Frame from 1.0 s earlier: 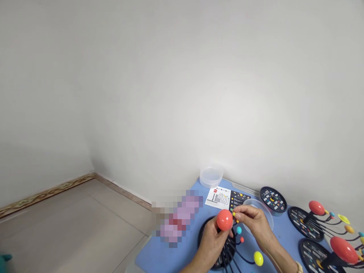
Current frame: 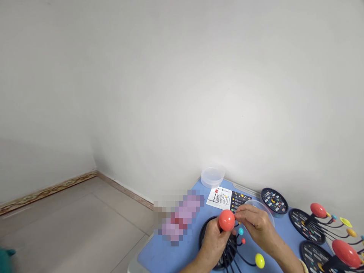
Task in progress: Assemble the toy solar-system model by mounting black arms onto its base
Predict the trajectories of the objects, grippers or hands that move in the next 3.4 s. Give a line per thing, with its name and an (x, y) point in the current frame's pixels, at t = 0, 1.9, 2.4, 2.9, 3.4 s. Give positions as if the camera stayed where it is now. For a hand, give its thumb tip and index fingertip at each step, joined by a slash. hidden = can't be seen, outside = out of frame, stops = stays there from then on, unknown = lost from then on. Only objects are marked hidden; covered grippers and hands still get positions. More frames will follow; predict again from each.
small yellow planet ball: hidden (234, 213) (235, 214) (236, 220) (237, 225)
left hand: (234, 223)/(235, 234) (239, 227)/(234, 226) (224, 255)/(234, 230) (230, 248)/(232, 233) (234, 240)/(235, 234)
right hand: (240, 216)/(230, 221) (242, 225)/(234, 222) outside/(263, 255) unknown

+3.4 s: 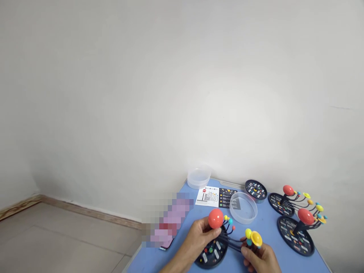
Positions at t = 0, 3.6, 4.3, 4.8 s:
assembled solar-system model: (220, 240) outside outside outside
left hand: (225, 229)/(225, 225) outside unknown

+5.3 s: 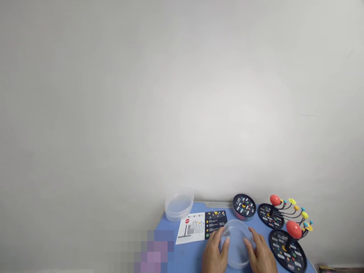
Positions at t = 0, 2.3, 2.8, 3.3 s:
empty clear round container: (237, 243) (244, 205) stops
round black printed base: (244, 205) hidden (228, 262) (226, 256)
left hand: (225, 238)/(225, 229) (236, 203)/(234, 201) (229, 242)/(229, 236) (223, 239)/(223, 232)

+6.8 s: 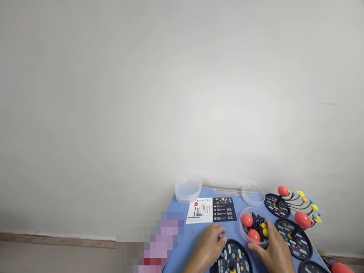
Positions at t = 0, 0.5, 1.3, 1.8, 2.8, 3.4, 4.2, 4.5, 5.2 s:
empty clear round container: (253, 194) (253, 194) (253, 194) (253, 194) (253, 194) (253, 194) (253, 194) (253, 194) (212, 185)
round black printed base: (231, 262) (231, 262) (231, 262) (231, 262) (219, 260) (221, 267) stops
clear container of model parts: (255, 227) (252, 223) (252, 222) (252, 222) (250, 221) (245, 213) stops
left hand: (223, 238)/(228, 233) (216, 241)/(228, 245) (223, 232)/(225, 246) (223, 233)/(225, 247) (205, 235)/(216, 237) (217, 237)/(222, 242) (215, 227)/(217, 225) (216, 224)/(219, 226) (219, 230)/(221, 232)
right hand: (255, 241)/(264, 220) (266, 229)/(262, 223) (266, 220)/(258, 221) (261, 218)/(253, 214) (266, 220)/(258, 210) (259, 212)/(254, 205) (257, 208)/(256, 203) (261, 205)/(258, 199) (220, 193)/(217, 194)

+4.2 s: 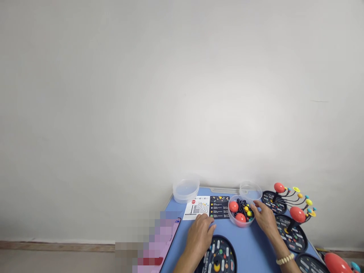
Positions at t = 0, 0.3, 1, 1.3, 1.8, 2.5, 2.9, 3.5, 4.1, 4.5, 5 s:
empty clear round container: (251, 191) (251, 191) (209, 183) (186, 184) stops
clear container of model parts: (242, 211) (242, 211) (242, 211) (242, 211) (242, 211) (246, 213) (250, 206) stops
thin black model arm: hidden hidden hidden hidden hidden hidden hidden hidden hidden (247, 201) (239, 225)
left hand: (212, 224)/(215, 223) (213, 221)/(216, 223) (216, 227)/(218, 229) (214, 227)/(217, 228) (215, 226)/(218, 228) (216, 225)/(219, 228) (217, 226)/(220, 229) (217, 226)/(220, 230) (217, 226)/(221, 230) (220, 222)/(225, 221) (234, 229)/(239, 216)
right hand: (253, 204)/(253, 201) (257, 202)/(255, 196) (217, 191)/(214, 192) (194, 188)/(193, 187) (210, 189)/(208, 185) (244, 226)/(247, 200) (249, 208)/(254, 197) (245, 197)/(248, 194) (252, 203)/(251, 203) (254, 207)/(250, 205) (247, 231)/(247, 227)

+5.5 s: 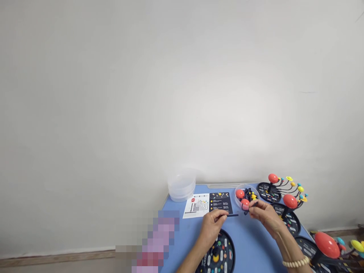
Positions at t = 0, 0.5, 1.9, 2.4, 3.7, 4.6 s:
thin black model arm: (230, 215) (234, 220) (242, 224) stops
thin black model arm: (249, 209) (247, 208) (245, 230) stops
left hand: (225, 215)/(231, 215) (231, 222)/(236, 218) (235, 228)/(239, 230) (237, 235)/(241, 225) (237, 234)/(242, 225) (230, 221)/(235, 218)
right hand: (248, 207)/(249, 206) (245, 207)/(244, 208) (252, 230)/(249, 229) (256, 226)/(249, 217) (261, 231)/(248, 221) (248, 196)/(246, 195)

